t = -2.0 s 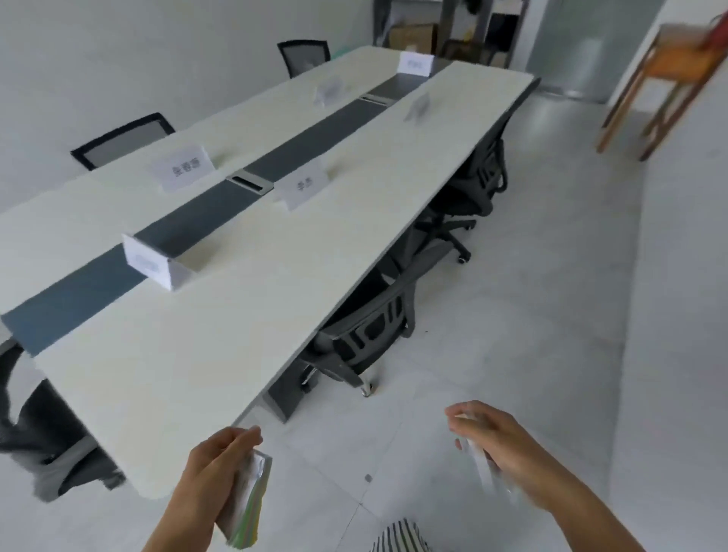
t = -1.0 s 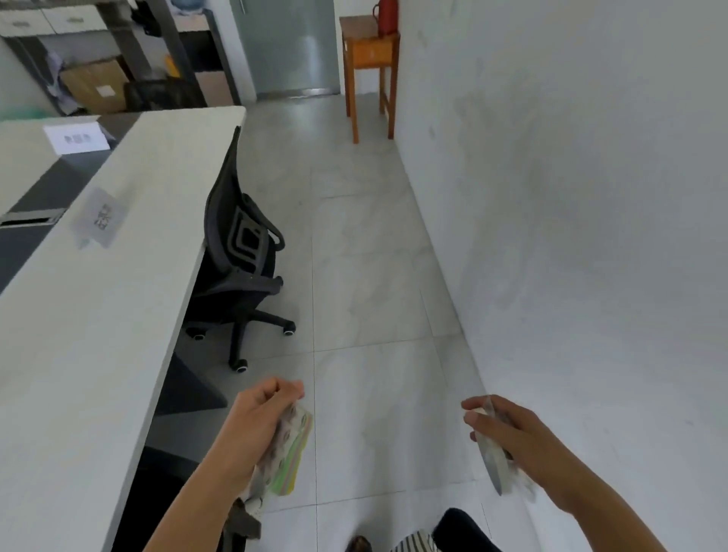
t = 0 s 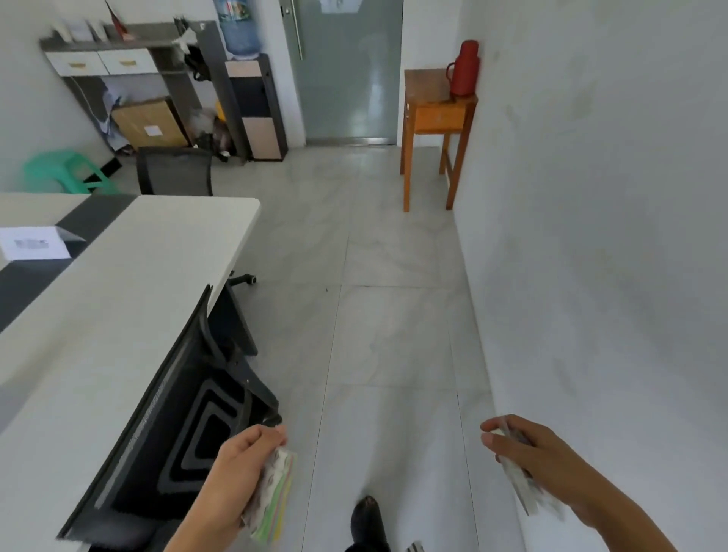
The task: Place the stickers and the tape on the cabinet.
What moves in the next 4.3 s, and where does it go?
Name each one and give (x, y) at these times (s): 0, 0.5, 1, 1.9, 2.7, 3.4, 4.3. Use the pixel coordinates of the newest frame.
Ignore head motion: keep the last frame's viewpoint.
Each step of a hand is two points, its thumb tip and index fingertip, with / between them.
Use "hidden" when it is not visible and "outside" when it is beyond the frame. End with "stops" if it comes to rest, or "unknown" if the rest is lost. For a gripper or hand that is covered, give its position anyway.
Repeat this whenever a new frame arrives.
patterned pack of stickers: (270, 494) (334, 258) (322, 188) (273, 100) (198, 79) (154, 64) (109, 55)
tape roll in clear wrapper: (524, 476) (478, 250) (413, 132) (336, 75) (239, 47) (183, 34) (136, 22)
left hand: (286, 429)/(289, 453) (347, 224)/(349, 234) (323, 163)/(326, 168) (272, 83)/(275, 86) (193, 67)/(196, 67) (147, 54)/(150, 54) (108, 46)/(109, 47)
right hand: (482, 438)/(479, 435) (461, 247)/(459, 251) (400, 141)/(399, 143) (329, 84)/(330, 88) (236, 58)/(237, 61) (179, 43)/(181, 47) (134, 29)/(137, 33)

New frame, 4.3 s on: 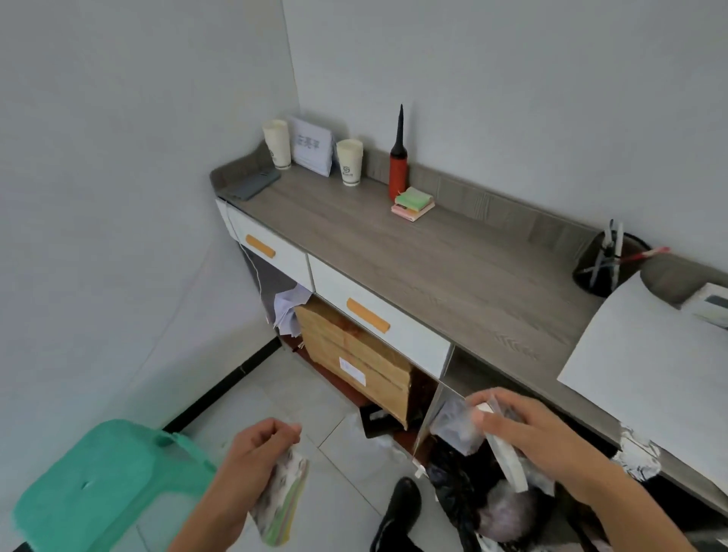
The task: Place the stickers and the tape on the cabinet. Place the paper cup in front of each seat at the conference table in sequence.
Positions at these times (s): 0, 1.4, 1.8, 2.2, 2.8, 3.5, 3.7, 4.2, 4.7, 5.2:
patterned pack of stickers: (280, 496) (440, 216) stops
tape roll in clear wrapper: (507, 448) (453, 267) (459, 235) (472, 242) (474, 234) (467, 220) stops
stack of paper cups: (350, 162) (350, 162) (350, 162) (350, 162) (350, 162) (350, 162) (350, 162) (354, 158) (341, 172) (304, 222)
left hand: (300, 428)/(297, 450) (437, 203)/(442, 198) (386, 221)/(392, 213) (421, 221)/(433, 216) (376, 232)/(378, 228) (357, 222)/(359, 216) (343, 189)/(332, 180) (362, 167)/(353, 160) (336, 190)/(358, 160) (288, 236)/(327, 219)
right hand: (468, 414)/(462, 409) (437, 242)/(462, 242) (438, 223)/(462, 217) (461, 234)/(479, 224) (460, 227)/(477, 221) (441, 217)/(469, 207) (392, 213)/(406, 208) (344, 230)/(361, 235) (358, 196)/(355, 192) (328, 243)/(321, 238)

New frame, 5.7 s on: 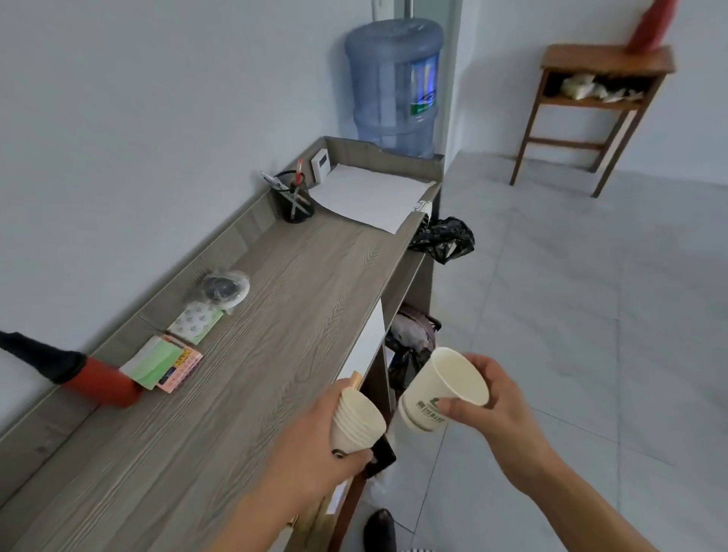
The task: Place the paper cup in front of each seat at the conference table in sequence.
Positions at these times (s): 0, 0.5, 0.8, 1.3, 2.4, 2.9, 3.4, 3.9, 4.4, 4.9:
stack of paper cups: (356, 425) (391, 333) (497, 294) (687, 245) outside outside outside outside outside outside
white paper cup: (442, 389) (576, 407) (666, 398) outside outside outside outside outside outside outside
left hand: (376, 455)/(355, 378) (415, 341)/(401, 310) (520, 298)/(507, 277) (712, 253)/(690, 242) outside outside outside outside outside outside
right hand: (437, 413)/(449, 365) (546, 394)/(566, 381) (647, 379)/(661, 372) outside outside outside outside outside outside outside

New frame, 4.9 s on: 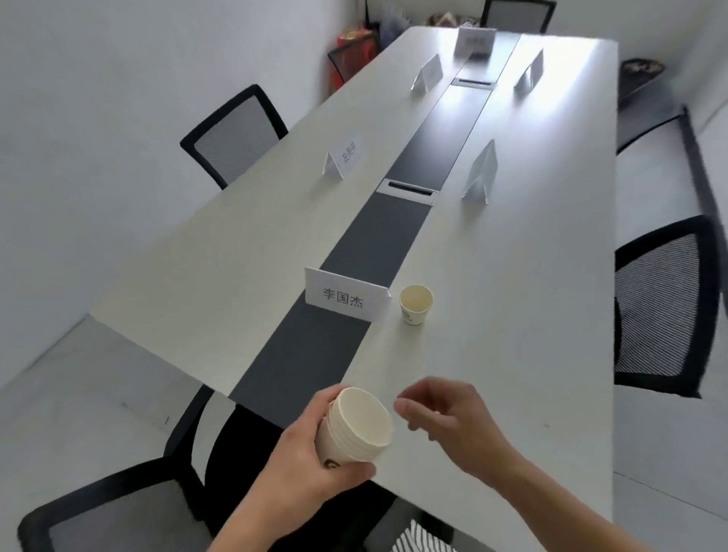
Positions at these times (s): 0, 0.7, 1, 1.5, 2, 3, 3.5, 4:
stack of paper cups: (354, 429) outside outside outside outside outside outside (703, 98)
white paper cup: hidden outside outside outside outside outside outside (669, 82)
left hand: (376, 473)/(357, 389) outside outside outside outside outside outside/(722, 101) (713, 85)/(670, 102)
right hand: (393, 407)/(397, 411) outside outside outside outside outside outside (678, 79)/(651, 86)

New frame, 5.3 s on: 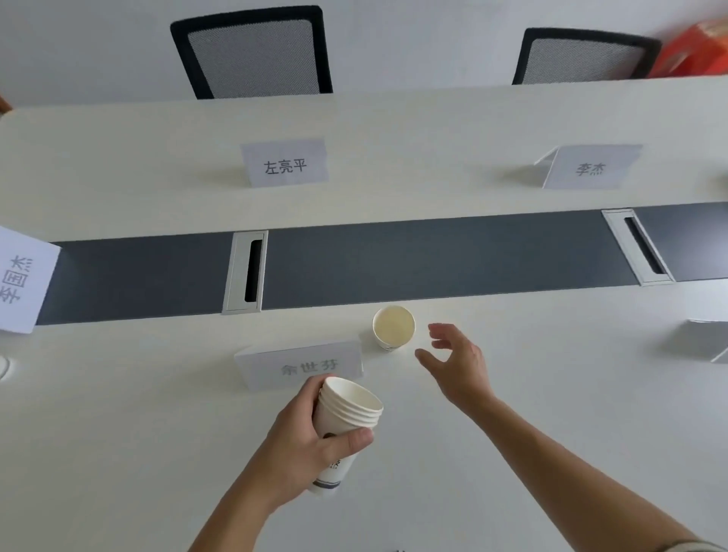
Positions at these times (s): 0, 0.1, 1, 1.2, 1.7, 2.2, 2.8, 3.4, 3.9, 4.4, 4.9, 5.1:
stack of paper cups: (342, 432) (367, 438) outside outside outside hidden outside outside outside outside outside outside
left hand: (375, 437)/(352, 389) (400, 452)/(375, 391) outside outside outside unknown
right hand: (417, 353)/(429, 329) (438, 367)/(441, 359) outside outside unknown

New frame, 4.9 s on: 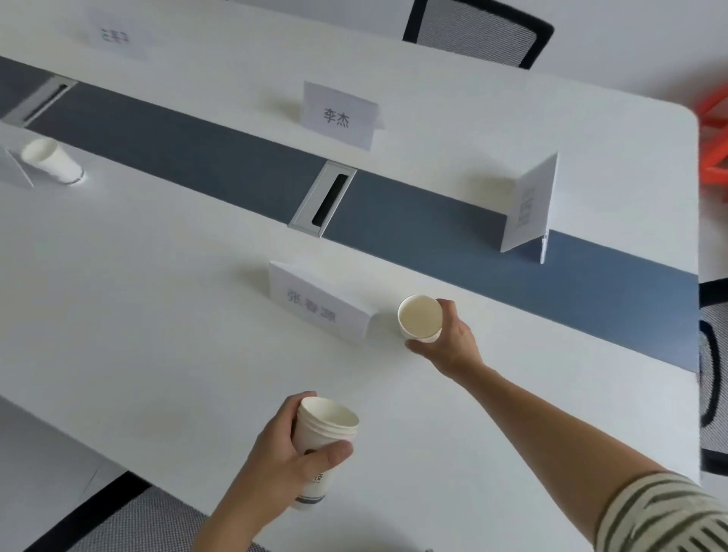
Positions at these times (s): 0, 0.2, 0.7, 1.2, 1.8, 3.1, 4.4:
stack of paper cups: (321, 448) (354, 427) outside outside outside outside outside
left hand: (351, 454)/(326, 399) (386, 445)/(359, 378) outside outside outside outside outside
right hand: (406, 343)/(430, 307) (438, 351)/(454, 321) outside outside unknown

